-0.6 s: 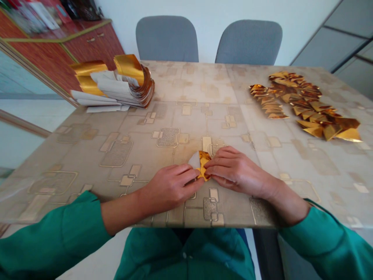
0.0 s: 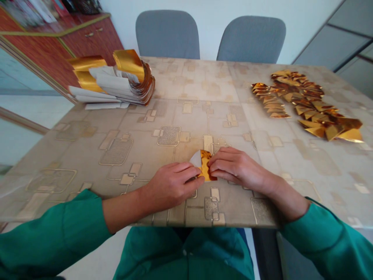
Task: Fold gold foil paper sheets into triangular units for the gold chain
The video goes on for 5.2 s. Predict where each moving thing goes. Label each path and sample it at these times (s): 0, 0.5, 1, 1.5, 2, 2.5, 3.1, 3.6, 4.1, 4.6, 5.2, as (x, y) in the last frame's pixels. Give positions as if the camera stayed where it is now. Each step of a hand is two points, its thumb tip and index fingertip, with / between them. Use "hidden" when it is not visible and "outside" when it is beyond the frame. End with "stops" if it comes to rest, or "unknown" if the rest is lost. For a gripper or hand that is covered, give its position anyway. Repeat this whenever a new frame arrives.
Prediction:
gold foil paper sheet: (203, 164) (203, 164) (201, 160) (200, 161) (203, 161) (203, 161) (200, 157) stops
left hand: (199, 183)/(202, 180) (198, 181)/(204, 179) (198, 184)/(205, 179) (199, 186)/(205, 180) (199, 187)/(206, 178) (199, 187)/(207, 180) (198, 175)/(201, 171) (197, 179)/(199, 174) (195, 171)/(197, 168) (192, 166)/(191, 167) (190, 168)/(190, 168)
right hand: (213, 176)/(212, 176) (212, 174)/(210, 177) (203, 169)/(205, 171) (202, 166)/(208, 167) (210, 164)/(212, 155) (213, 162)/(214, 152) (209, 168)/(206, 165) (207, 165)/(208, 162) (206, 166)/(204, 167) (208, 164)/(204, 164) (208, 164)/(205, 164)

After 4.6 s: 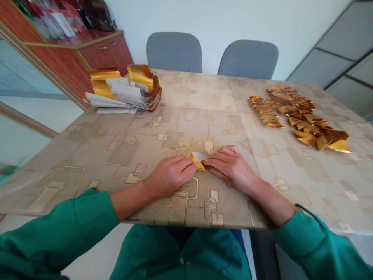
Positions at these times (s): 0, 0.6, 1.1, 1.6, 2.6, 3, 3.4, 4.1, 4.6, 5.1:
left hand: (194, 169)/(193, 170) (192, 171)/(192, 171) (194, 169)/(193, 170) (192, 162)/(193, 161) (196, 169)/(202, 165) (193, 171)/(203, 166) (181, 171)/(192, 170) (189, 167)/(194, 169) (190, 178)/(194, 170) (193, 187)/(198, 169)
right hand: (209, 167)/(204, 167) (208, 167)/(206, 167) (205, 169)/(205, 171) (206, 159)/(204, 160) (206, 158)/(206, 155) (209, 160)/(207, 157) (208, 161)/(206, 160) (205, 162)/(203, 162) (203, 161)/(202, 161) (203, 163)/(201, 159)

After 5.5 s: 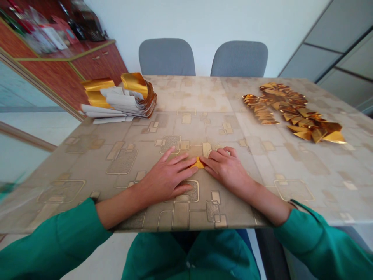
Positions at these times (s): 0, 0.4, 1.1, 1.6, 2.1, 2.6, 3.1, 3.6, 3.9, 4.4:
gold foil paper sheet: (198, 163) (199, 160) (201, 159) (202, 150) (199, 151) (199, 152) (202, 155) stops
left hand: (193, 186)/(197, 170) (191, 167)/(195, 162) (195, 158)/(199, 159) (191, 151)/(193, 150) (203, 157)/(198, 160) (204, 159)/(198, 162) (203, 163)/(197, 152) (202, 161)/(202, 153) (200, 159)/(198, 155) (200, 160)/(197, 160)
right hand: (204, 165)/(201, 160) (205, 164)/(202, 159) (208, 158)/(208, 161) (214, 154)/(213, 159) (206, 162)/(205, 168) (203, 161)/(205, 160) (206, 161)/(202, 153) (205, 158)/(204, 155) (209, 158)/(204, 149) (206, 160)/(204, 151)

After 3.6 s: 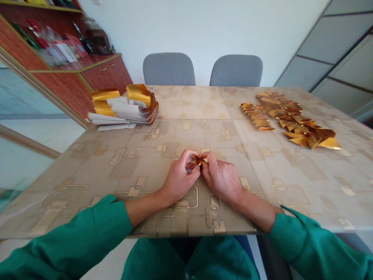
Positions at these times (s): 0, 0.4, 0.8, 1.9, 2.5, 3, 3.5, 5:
gold foil paper sheet: (200, 161) (199, 160) (200, 163) (200, 162) (210, 146) (274, 139) (268, 132) (269, 131)
left hand: (201, 167)/(201, 159) (199, 165)/(197, 160) (199, 166)/(196, 165) (197, 165)/(194, 162) (199, 163)/(196, 150) (197, 165)/(200, 156) (197, 164)/(201, 162) (142, 90)/(135, 83)
right hand: (205, 163)/(203, 160) (208, 164)/(203, 155) (205, 165)/(203, 157) (208, 164)/(204, 161) (222, 146)/(222, 146) (281, 139)/(282, 139) (276, 132)/(278, 133) (231, 143)/(226, 143)

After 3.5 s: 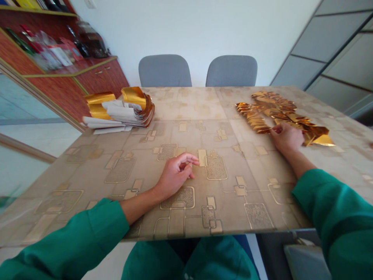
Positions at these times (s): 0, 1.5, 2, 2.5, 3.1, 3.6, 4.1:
gold foil paper sheet: (134, 95) (132, 91) (132, 92) (143, 75) (205, 180) (205, 168) (203, 168)
left hand: (193, 164)/(197, 163) (137, 93)/(130, 85) (137, 88)/(128, 91) (137, 73)/(133, 77) (204, 204)/(207, 196) (197, 177)/(198, 178) (199, 180)/(196, 182)
right hand: (271, 131)/(273, 131) (227, 143)/(221, 143) (228, 144)/(222, 144) (227, 144)/(222, 145) (218, 167)/(206, 170) unknown

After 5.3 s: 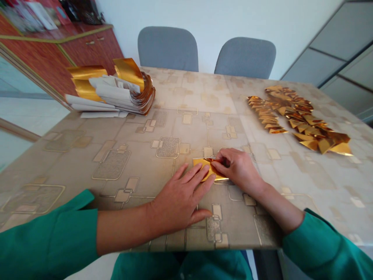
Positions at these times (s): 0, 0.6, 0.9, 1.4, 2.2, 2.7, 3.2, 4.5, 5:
left hand: (212, 214)/(214, 177) (212, 213)/(214, 179) (212, 213)/(214, 180) (211, 216)/(214, 180) (193, 220)/(199, 186) (198, 201)/(199, 186) (202, 184)/(201, 177) (209, 201)/(210, 176) (209, 207)/(211, 176)
right hand: (214, 162)/(220, 166) (214, 161)/(220, 165) (218, 158)/(221, 156) (221, 190)/(217, 186) (221, 194)/(215, 187) (236, 188)/(231, 185) (214, 177)/(212, 177) (211, 170)/(215, 171) (212, 169)/(216, 170)

